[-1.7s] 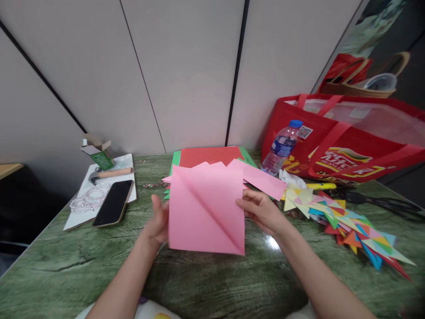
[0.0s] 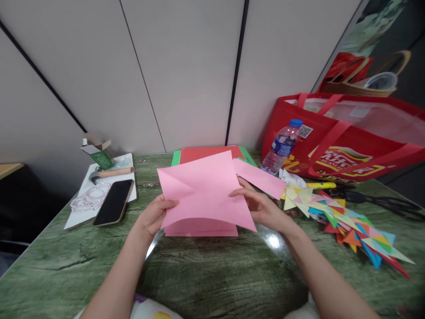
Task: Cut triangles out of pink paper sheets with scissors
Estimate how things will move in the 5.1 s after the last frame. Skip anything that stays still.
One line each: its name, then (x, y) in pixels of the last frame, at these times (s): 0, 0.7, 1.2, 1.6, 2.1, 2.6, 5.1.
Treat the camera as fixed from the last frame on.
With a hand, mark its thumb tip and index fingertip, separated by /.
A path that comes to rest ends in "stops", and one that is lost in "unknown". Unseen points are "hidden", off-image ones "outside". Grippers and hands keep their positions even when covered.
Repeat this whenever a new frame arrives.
pink paper sheet: (205, 193) (216, 186) (213, 187) (210, 192) (209, 204) stops
left hand: (181, 204)/(184, 192) (183, 198)/(189, 185) (189, 196)/(191, 196) (187, 199)/(178, 175) (188, 197)/(187, 192) (187, 194)/(180, 182) (185, 192)/(180, 190)
right hand: (237, 212)/(232, 196) (241, 190)/(243, 195) (237, 191)/(239, 191) (233, 198)/(240, 183) (234, 195)/(236, 185) (237, 193)/(242, 179) unknown

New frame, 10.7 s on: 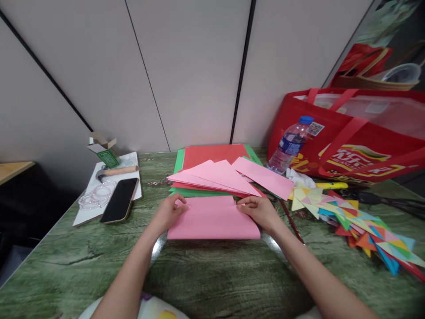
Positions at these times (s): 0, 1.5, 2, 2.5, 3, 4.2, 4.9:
left hand: (187, 206)/(186, 206) (188, 211)/(193, 215) (200, 216)/(200, 214) (202, 238)/(204, 217) (203, 250)/(205, 218) (180, 252)/(184, 213) (174, 239)/(175, 209)
right hand: (236, 206)/(238, 207) (233, 214)/(225, 214) (218, 222)/(211, 217) (203, 242)/(208, 240) (208, 251)/(208, 252) (250, 258)/(249, 265) (245, 207)/(242, 209)

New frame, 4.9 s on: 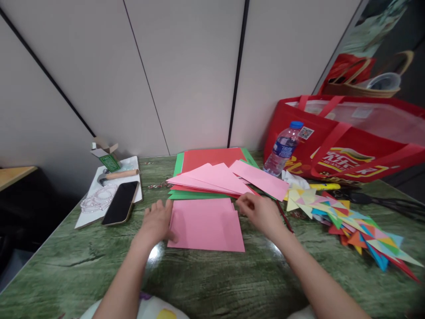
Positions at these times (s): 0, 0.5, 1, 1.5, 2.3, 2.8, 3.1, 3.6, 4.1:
pink paper sheet: (219, 177) (219, 177) (218, 178) (206, 186) (205, 212) (208, 213) (209, 201) (210, 204) (211, 194)
left hand: (174, 239)/(175, 211) (203, 205)/(202, 211) (205, 203)/(204, 209) (173, 187)/(191, 190) (184, 203)/(184, 193) (187, 211)/(190, 198) (187, 210)/(190, 196) (190, 207)/(193, 197) (188, 196)/(190, 194)
right hand: (242, 208)/(239, 210) (249, 199)/(240, 194) (246, 196)/(242, 193) (235, 207)/(227, 204) (232, 206)/(229, 202) (238, 205)/(232, 200) (244, 211)/(236, 198) (239, 203)/(238, 202) (239, 197)/(241, 195)

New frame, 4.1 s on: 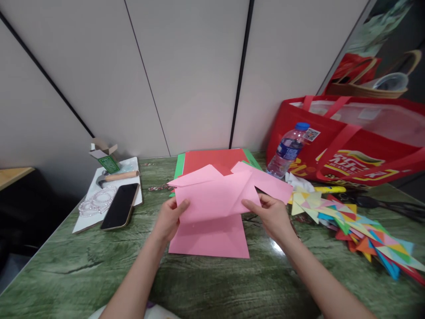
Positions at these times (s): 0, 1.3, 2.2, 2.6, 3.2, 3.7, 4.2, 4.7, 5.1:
pink paper sheet: (215, 198) (219, 211) stops
left hand: (191, 200)/(193, 198) (190, 198)/(186, 190) (191, 199)/(185, 193) stops
right hand: (244, 202)/(246, 199) (246, 200)/(252, 188) (247, 199)/(252, 188) (252, 195)/(252, 185) (254, 194)/(255, 186) (253, 194)/(255, 187) (252, 195)/(254, 191) (255, 195)/(257, 190) (252, 197)/(254, 193)

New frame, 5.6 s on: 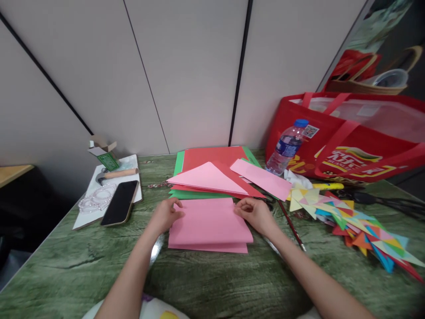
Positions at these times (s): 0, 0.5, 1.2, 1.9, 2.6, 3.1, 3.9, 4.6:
left hand: (186, 214)/(183, 210) (181, 217)/(185, 213) (194, 217)/(193, 216) (205, 228)/(200, 217) (205, 252)/(203, 218) (200, 254)/(200, 216) (168, 256)/(180, 215) (170, 253)/(179, 214)
right hand: (234, 209)/(237, 211) (236, 214)/(231, 211) (228, 214)/(224, 213) (209, 236)/(210, 230) (214, 250)/(215, 249) (224, 247)/(220, 253) (249, 251)/(245, 252) (251, 219)/(250, 224)

